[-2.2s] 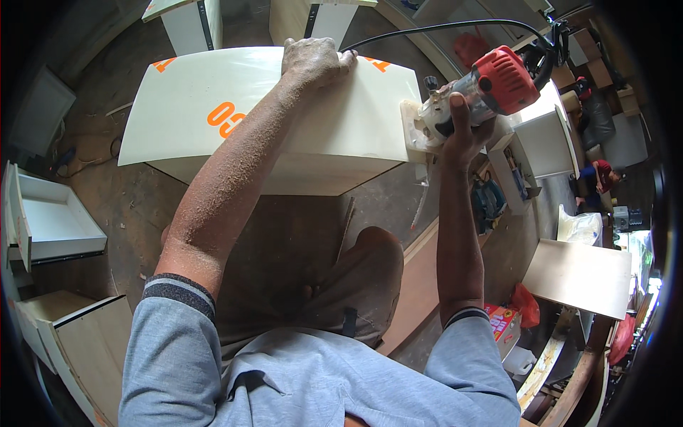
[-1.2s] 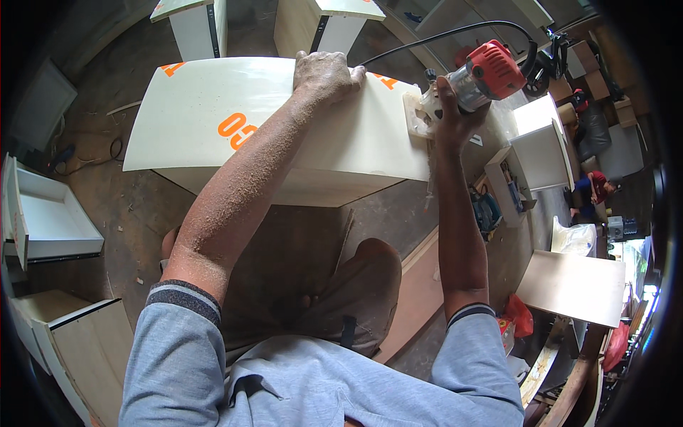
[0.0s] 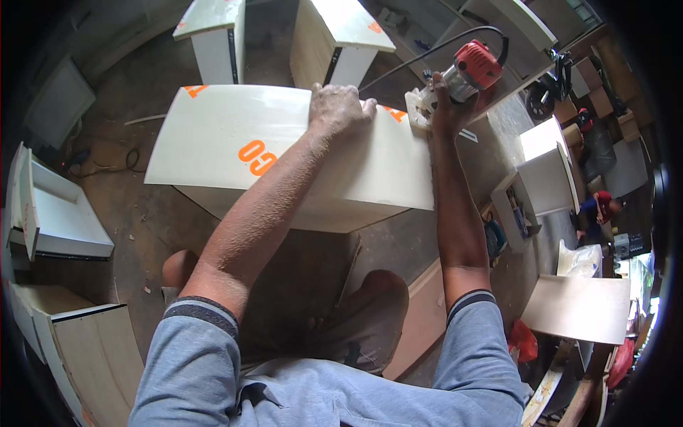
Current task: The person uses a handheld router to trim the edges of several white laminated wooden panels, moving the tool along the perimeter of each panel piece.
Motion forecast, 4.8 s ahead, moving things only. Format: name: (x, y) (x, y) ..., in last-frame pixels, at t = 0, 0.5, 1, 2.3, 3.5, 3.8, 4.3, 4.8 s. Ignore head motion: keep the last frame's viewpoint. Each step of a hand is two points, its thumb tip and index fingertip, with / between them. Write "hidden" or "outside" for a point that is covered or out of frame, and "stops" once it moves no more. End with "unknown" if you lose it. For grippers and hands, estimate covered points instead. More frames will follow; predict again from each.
red and silver handheld trim router: (459, 81) (491, 116) (502, 151) (428, 167) (288, 313) (261, 336) (246, 302) (234, 265)
wooden drawer with white laminated front panel: (290, 147) (298, 152) (282, 149) (188, 266) (155, 210) (158, 210) stops
left hand: (375, 100)/(348, 98) (260, 131)/(256, 156) (270, 150)/(271, 164) (115, 254)/(133, 252) (103, 184)/(102, 206) (106, 183)/(103, 204) (106, 183)/(106, 208) (112, 185)/(108, 204)
right hand: (436, 74)/(466, 72) (478, 114)/(488, 105) (490, 146)/(499, 135) (403, 185)/(413, 149) (251, 335)/(262, 288) (229, 346)/(240, 313) unknown

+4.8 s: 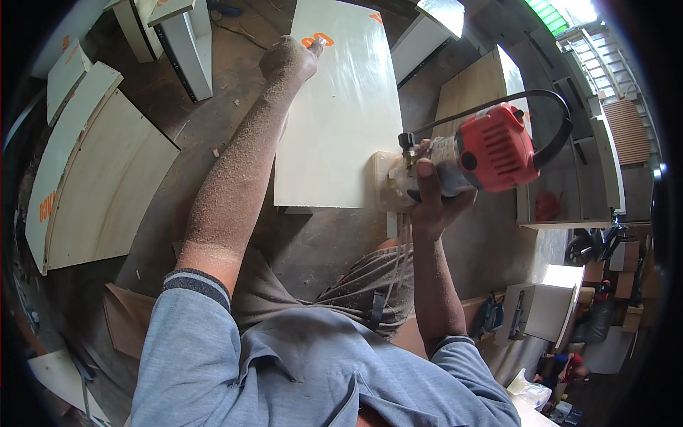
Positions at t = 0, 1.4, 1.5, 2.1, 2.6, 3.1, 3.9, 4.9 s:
red and silver handheld trim router: (461, 162) (417, 16) (416, 11) outside outside outside (471, 60) (500, 123)
wooden drawer with white laminated front panel: (341, 96) (336, 102) (336, 98) (334, 93) (334, 89) (331, 87) (305, 88) (288, 91)
left hand: (323, 43)/(291, 50) (322, 45)/(287, 54) (323, 45)/(287, 55) (328, 50)/(290, 59) (327, 50)/(296, 62) (325, 51)/(294, 61) (314, 39)/(274, 45) (305, 98)/(345, 74)
right hand: (425, 159)/(446, 142) (391, 8)/(421, 12) (389, 4)/(417, 7) outside outside outside (456, 49)/(478, 53) (486, 112)/(500, 113)

